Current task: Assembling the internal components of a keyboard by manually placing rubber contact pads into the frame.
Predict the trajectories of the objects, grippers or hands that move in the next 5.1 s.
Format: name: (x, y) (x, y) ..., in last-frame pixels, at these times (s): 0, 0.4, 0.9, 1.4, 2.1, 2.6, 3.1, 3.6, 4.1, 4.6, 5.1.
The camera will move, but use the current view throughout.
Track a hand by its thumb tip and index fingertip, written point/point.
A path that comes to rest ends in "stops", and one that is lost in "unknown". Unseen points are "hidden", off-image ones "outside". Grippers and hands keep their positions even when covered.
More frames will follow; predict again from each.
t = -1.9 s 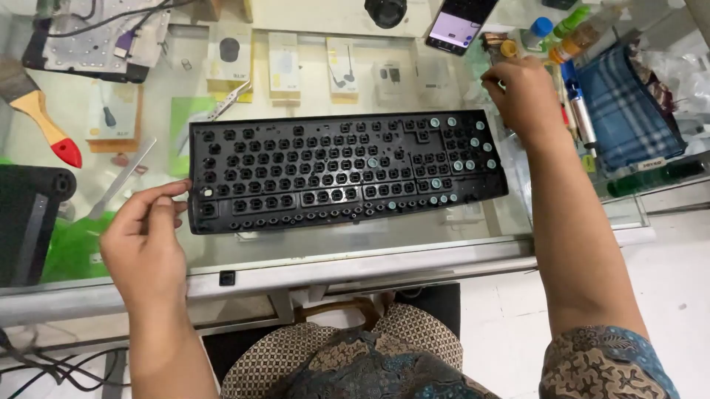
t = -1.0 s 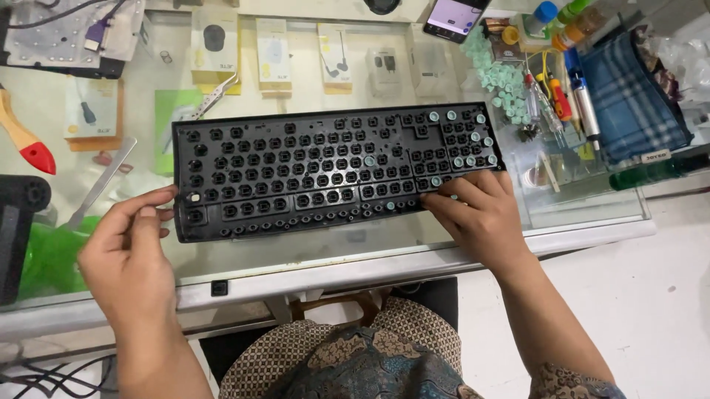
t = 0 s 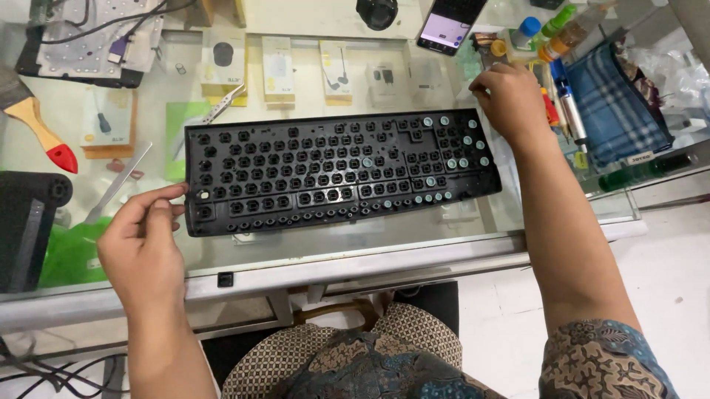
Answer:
teal rubber contact pad: hidden (443, 139) (405, 198) hidden hidden (410, 201) stops
right hand: (478, 91)/(474, 89) (454, 138)/(445, 135) (413, 202)/(405, 195) (412, 200)/(400, 183) (411, 200)/(403, 190) (498, 93)/(492, 87) (484, 95)/(483, 92) (407, 195)/(400, 192) (401, 198)/(398, 199) (402, 200)/(403, 198) (507, 76)/(502, 71)

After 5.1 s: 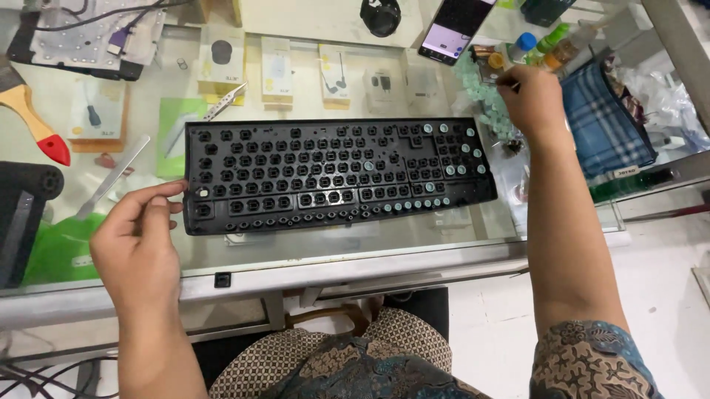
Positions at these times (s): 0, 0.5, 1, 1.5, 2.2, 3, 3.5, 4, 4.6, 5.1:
teal rubber contact pad: hidden hidden (397, 160) (396, 163) (375, 151) (366, 154) stops
handful of teal rubber pads: hidden hidden hidden hidden hidden hidden (490, 108) (486, 93) (269, 163) (279, 165)
left hand: (155, 202)/(179, 186) (158, 200)/(180, 187) (154, 203)/(178, 188) (158, 205)/(178, 189) (157, 205)/(176, 188) (154, 204)/(177, 188) (154, 202)/(176, 187) (151, 198)/(175, 185) (148, 203)/(170, 187) (144, 202)/(164, 182)
right hand: (502, 87)/(497, 83) (496, 93)/(493, 91) (399, 160)/(395, 157) (399, 162)/(394, 156) (381, 151)/(377, 142) (476, 84)/(465, 73) (478, 112)/(467, 99) (481, 88)/(476, 80) (272, 171)/(258, 166) (328, 143)/(300, 142)

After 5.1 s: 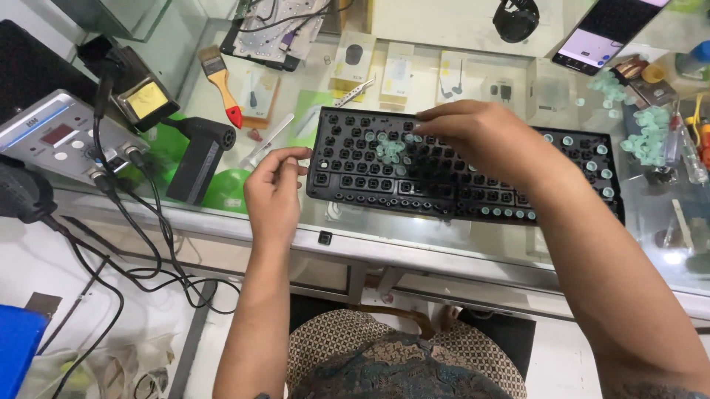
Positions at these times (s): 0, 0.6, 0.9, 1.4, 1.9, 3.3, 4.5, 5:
teal rubber contact pad: hidden (457, 125) (457, 125) (497, 137) stops
left hand: (289, 163)/(305, 150) (365, 138)/(369, 136) (425, 120)/(424, 122) (490, 124)/(499, 133) (462, 122)/(463, 125) (427, 131)/(433, 133) (408, 132)/(410, 131) (515, 147)/(510, 139)
right hand: (443, 136)/(418, 132) (609, 94)/(598, 86) (599, 100)/(591, 89) (602, 101)/(594, 91) (608, 98)/(598, 90) (609, 97)/(597, 90) (617, 97)/(604, 90) (634, 91)/(617, 88)

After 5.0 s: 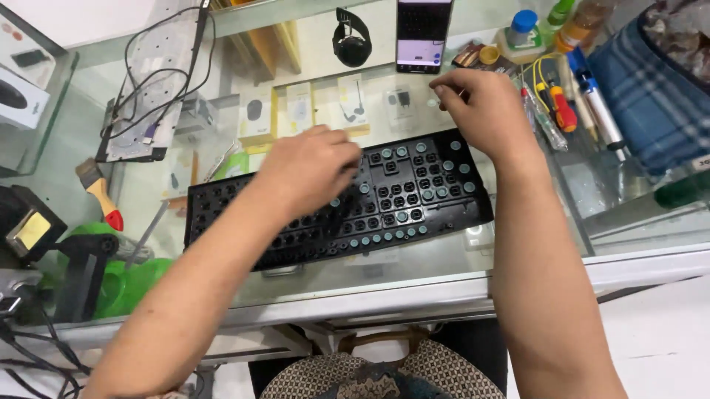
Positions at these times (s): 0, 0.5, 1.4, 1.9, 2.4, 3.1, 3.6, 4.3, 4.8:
left hand: (357, 173)/(355, 165) (431, 131)/(433, 136) (191, 141)/(197, 140) (213, 165)/(219, 161) stops
right hand: (440, 88)/(431, 88) (451, 80)/(445, 79) (361, 155)/(351, 144) (274, 191)/(271, 187) (288, 191)/(285, 181) (437, 155)/(440, 151) (430, 152)/(441, 156) (445, 153)/(449, 144) (447, 151)/(451, 142)

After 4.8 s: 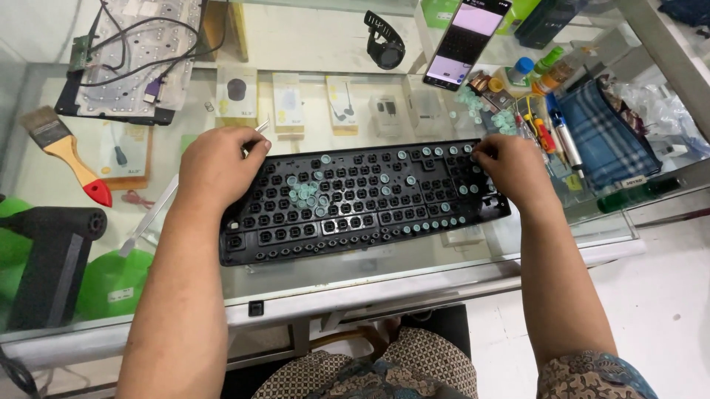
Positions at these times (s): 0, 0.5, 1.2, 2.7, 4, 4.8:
teal rubber contact pad: (325, 158) (325, 158) (322, 158) (453, 158) hidden (455, 161)
teal rubber contact pad: (318, 175) (318, 175) (318, 175) (318, 175) (410, 162) (467, 159)
right hand: (476, 158)/(476, 152) (475, 154)/(477, 149) (327, 160)/(320, 154) (457, 161)/(459, 159) (407, 174)/(406, 165) (470, 166)/(474, 160)

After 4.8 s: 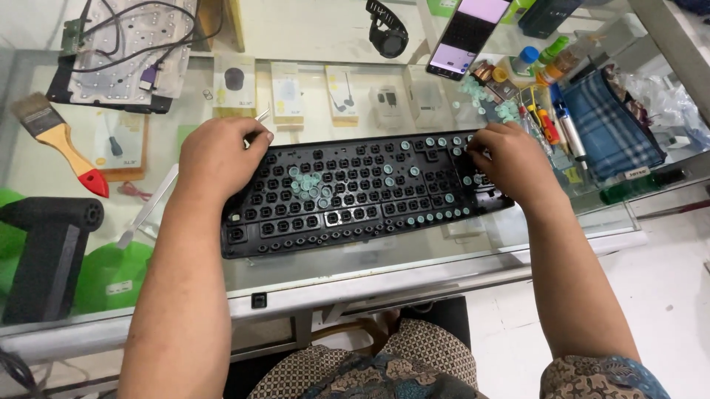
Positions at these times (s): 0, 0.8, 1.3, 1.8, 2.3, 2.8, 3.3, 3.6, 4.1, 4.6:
teal rubber contact pad: (326, 192) (326, 192) (326, 193) (463, 163) stops
teal rubber contact pad: (323, 202) (323, 202) (323, 202) (323, 202) (323, 202) (323, 202) (324, 203) (335, 204) (474, 159) (470, 159)
right hand: (472, 156)/(477, 151) (416, 166)/(412, 159) (337, 195)/(329, 192) (468, 168)/(470, 164) (467, 166)/(472, 165) (468, 155)/(473, 155) (329, 214)/(330, 206) (341, 210)/(341, 206) (478, 159)/(479, 157) (477, 165)/(478, 162)

